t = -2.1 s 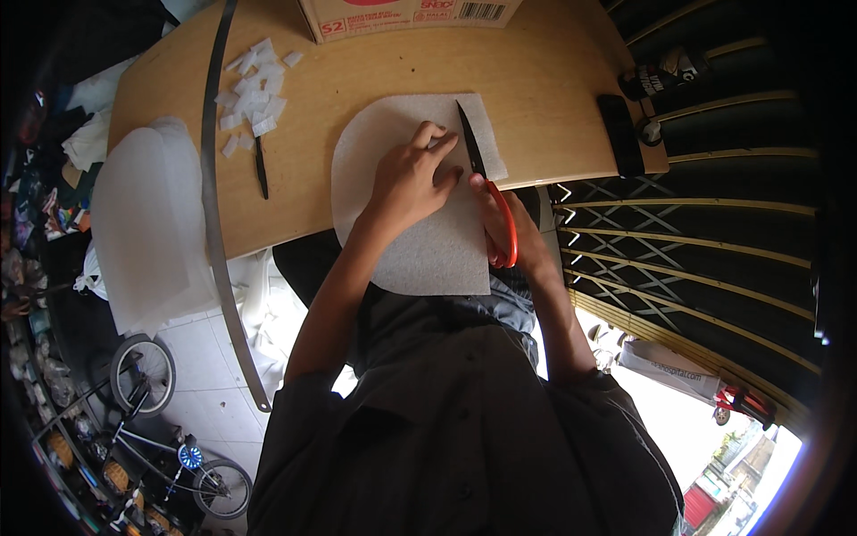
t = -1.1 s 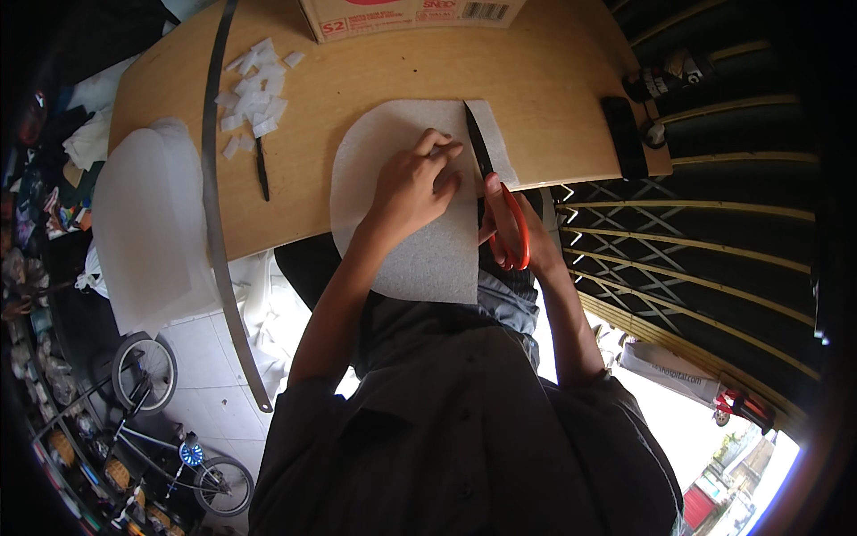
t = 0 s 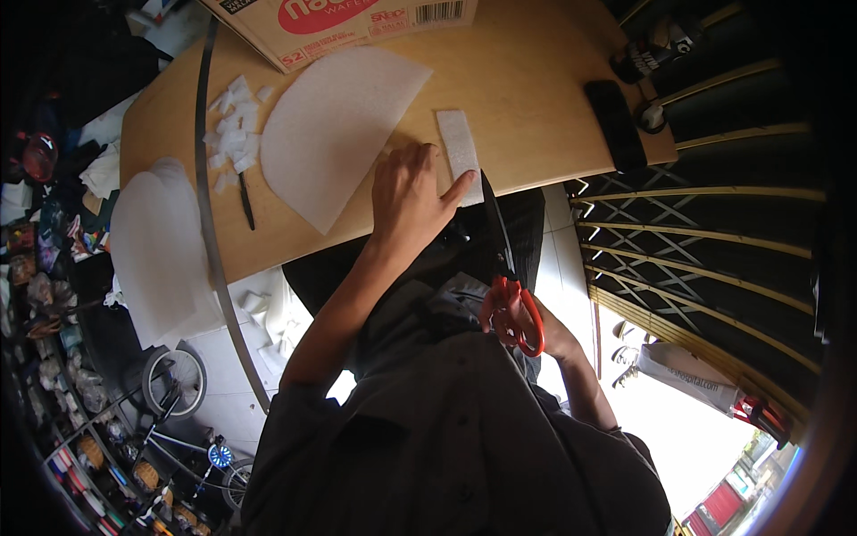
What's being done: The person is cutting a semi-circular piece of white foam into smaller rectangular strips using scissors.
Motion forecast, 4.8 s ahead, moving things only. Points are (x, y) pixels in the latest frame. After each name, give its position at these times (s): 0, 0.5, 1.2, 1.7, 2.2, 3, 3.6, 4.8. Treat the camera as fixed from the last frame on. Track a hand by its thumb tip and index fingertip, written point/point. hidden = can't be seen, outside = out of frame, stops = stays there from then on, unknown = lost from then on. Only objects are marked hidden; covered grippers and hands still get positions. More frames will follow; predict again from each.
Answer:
red-handled scissors: (510, 279) (525, 268) (481, 264) (478, 264) (475, 266) (474, 266) (473, 262) (464, 257)
white foam strip: (459, 154) (451, 136) (410, 140) (412, 144) (416, 140) (436, 163) (429, 170) (427, 197)
left hand: (465, 173)/(435, 161) (448, 158)/(435, 150) (422, 162)/(418, 181) (425, 164)/(421, 181) (427, 164)/(423, 181) (444, 186)/(433, 208) (429, 177)/(420, 197) (416, 172)/(408, 193)
right hand: (522, 291)/(487, 317) (545, 300)/(498, 307) (480, 298)/(470, 291) (471, 299)/(474, 301) (472, 296)/(472, 304) (473, 284)/(465, 299) (468, 289)/(470, 297) (452, 280)/(468, 290)

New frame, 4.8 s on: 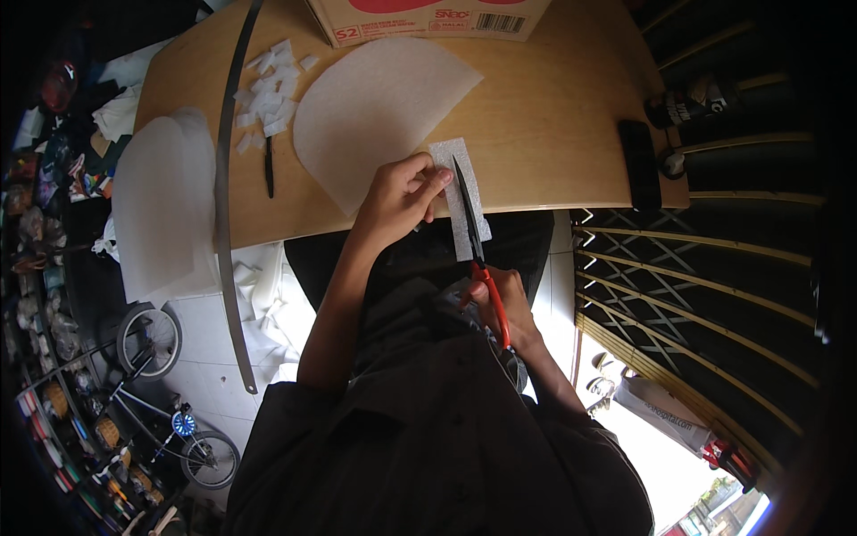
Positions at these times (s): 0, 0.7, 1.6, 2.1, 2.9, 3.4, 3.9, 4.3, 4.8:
red-handled scissors: (481, 263) (484, 240) (491, 212) (487, 229) (468, 262) (469, 272) (466, 276) (460, 276) (459, 273)
white foam strip: (461, 198) (466, 190) (425, 149) (407, 128) (400, 195) (401, 191) (399, 193) (419, 202) (423, 199)
left hand: (452, 172)/(439, 191) (467, 166)/(457, 177) (393, 119)/(390, 124) (364, 150)/(355, 162) (377, 207)/(367, 213) (380, 206)/(371, 216) (380, 207)/(371, 216) (397, 214)/(387, 221) (404, 215)/(395, 221)
right hand: (470, 284)/(476, 296) (488, 253)/(476, 284) (491, 216)/(476, 253) (483, 246)/(469, 255) (461, 269)/(467, 301) (466, 293)/(461, 296) (460, 300)/(459, 301) (446, 297)/(456, 299) (438, 291)/(456, 300)

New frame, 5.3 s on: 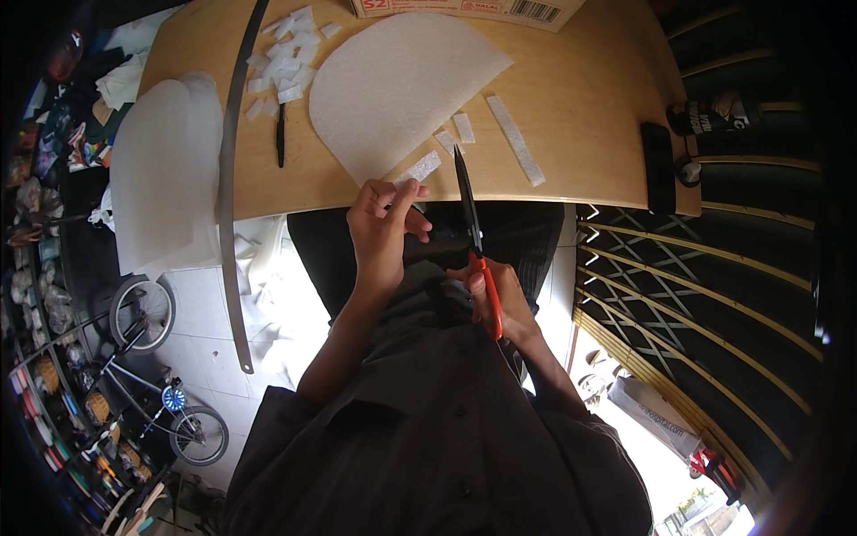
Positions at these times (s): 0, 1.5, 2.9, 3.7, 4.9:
red-handled scissors: (479, 255) (506, 244) (505, 243) (503, 243) (498, 240)
white foam strip: (416, 172) (441, 141) hidden hidden hidden
bunch of small white foam pieces: (455, 134) (455, 134) (455, 138) (462, 145) (469, 157)
left hand: (413, 183)/(403, 194) (441, 151)/(432, 138) (448, 152)/(458, 124) (445, 154)/(468, 140) (461, 177)/(489, 161)
right hand: (463, 273)/(463, 280) (493, 253)/(479, 262) (495, 252)/(487, 259) (487, 254)/(493, 267) (492, 243)/(477, 266)

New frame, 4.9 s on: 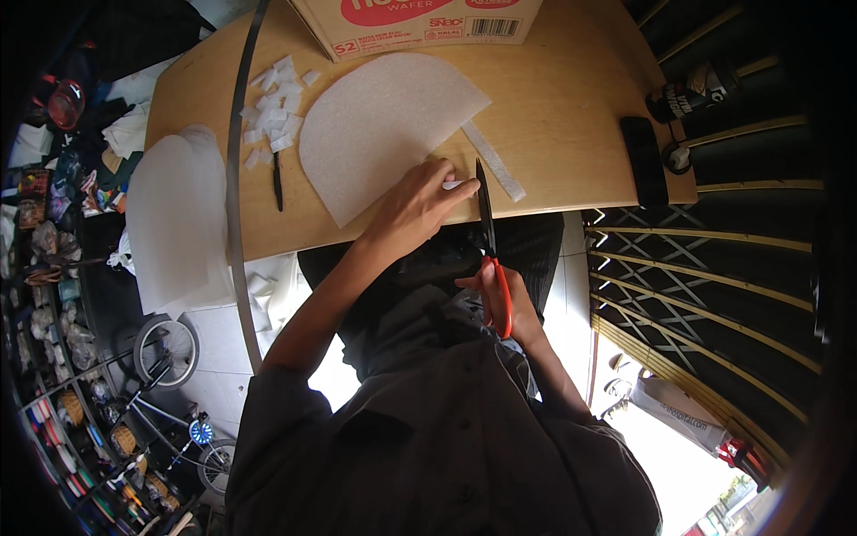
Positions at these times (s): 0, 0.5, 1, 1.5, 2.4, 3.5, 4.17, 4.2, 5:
red-handled scissors: (491, 257) (497, 252) (482, 248) (484, 249) (525, 280) (497, 276) (494, 274) (494, 274) (525, 285)
narrow white foam strip: (494, 161) (494, 161) (494, 161) (494, 161) (526, 177) (487, 188) (489, 185) (487, 182) (492, 177)
bunch of small white foam pieces: (451, 182) (384, 147) (269, 120) (271, 117) hidden hidden hidden hidden hidden
left hand: (448, 202)/(471, 184) (389, 145)/(388, 133) (277, 121)/(271, 106) (270, 119)/(262, 101) (486, 198)/(502, 174) (461, 211)/(458, 203) (457, 211)/(455, 204) (457, 211)/(455, 204) (475, 197)/(470, 190)
right hand: (484, 261)/(476, 285) (496, 258)/(472, 280) (478, 250)/(474, 286) (472, 259)/(471, 279) (525, 302)/(504, 298) (492, 287)/(482, 306) (483, 284)/(480, 302) (482, 285)/(480, 302) (522, 297)/(510, 304)

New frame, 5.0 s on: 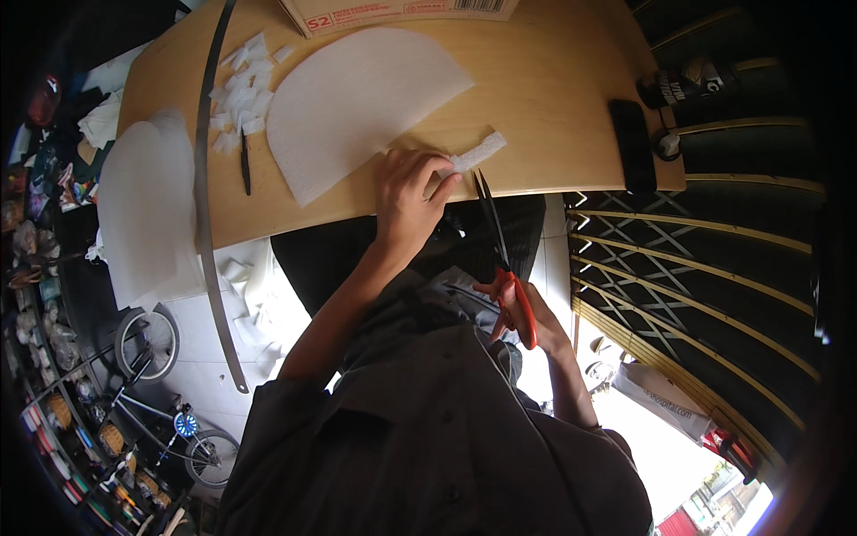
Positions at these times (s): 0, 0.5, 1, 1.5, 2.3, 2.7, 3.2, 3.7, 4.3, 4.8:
red-handled scissors: (506, 269) (496, 257) (486, 251) (483, 266) (519, 270) (500, 258) (491, 252) stops
left hand: (454, 177)/(449, 169) (444, 180)/(445, 174) (446, 185)/(446, 180) (429, 181)/(429, 176) (462, 174)/(465, 166) (456, 183)/(461, 176) (455, 183)/(459, 174) (452, 181)/(455, 173) stops
right hand: (503, 282)/(490, 288) (496, 267)/(486, 296) (480, 256)/(481, 292) (480, 278)/(471, 301) (525, 280)/(504, 304) (501, 265)/(490, 294) (485, 259)/(476, 283) (480, 259)/(473, 281) stops

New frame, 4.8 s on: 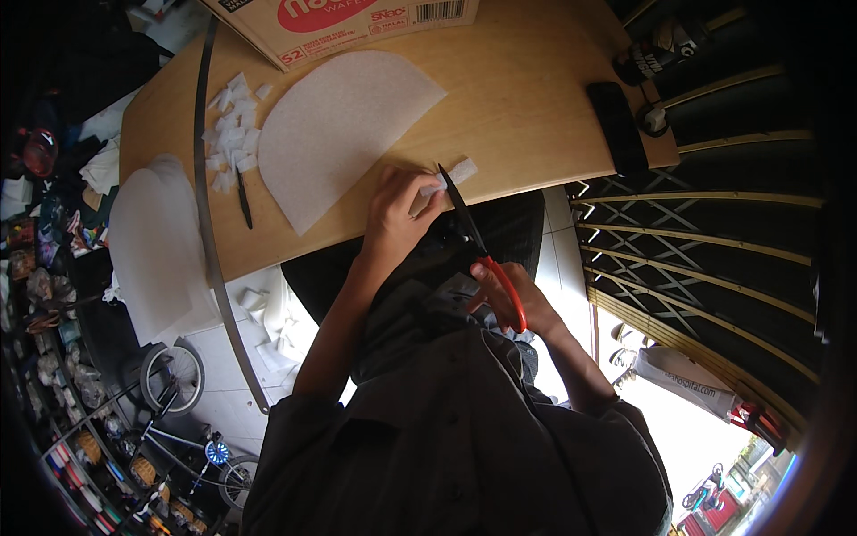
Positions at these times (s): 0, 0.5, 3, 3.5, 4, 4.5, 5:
red-handled scissors: (483, 255) (507, 277) (480, 264) (496, 261) (495, 271) (474, 269) (470, 257)
semi-circular white foam sheet: (336, 131) (336, 131) (336, 131) (358, 137) stops
left hand: (436, 192)/(435, 182) (441, 179)/(436, 169) (77, 270)/(94, 173) (369, 220)/(363, 195) (406, 219)/(400, 186) (425, 213)/(423, 181) (424, 211)/(423, 188)
right hand: (472, 263)/(477, 291) (506, 295)/(490, 306) (483, 278)/(474, 289) (483, 270)/(479, 290) (492, 285)/(481, 296) (464, 278)/(463, 295) (460, 263)/(458, 284)

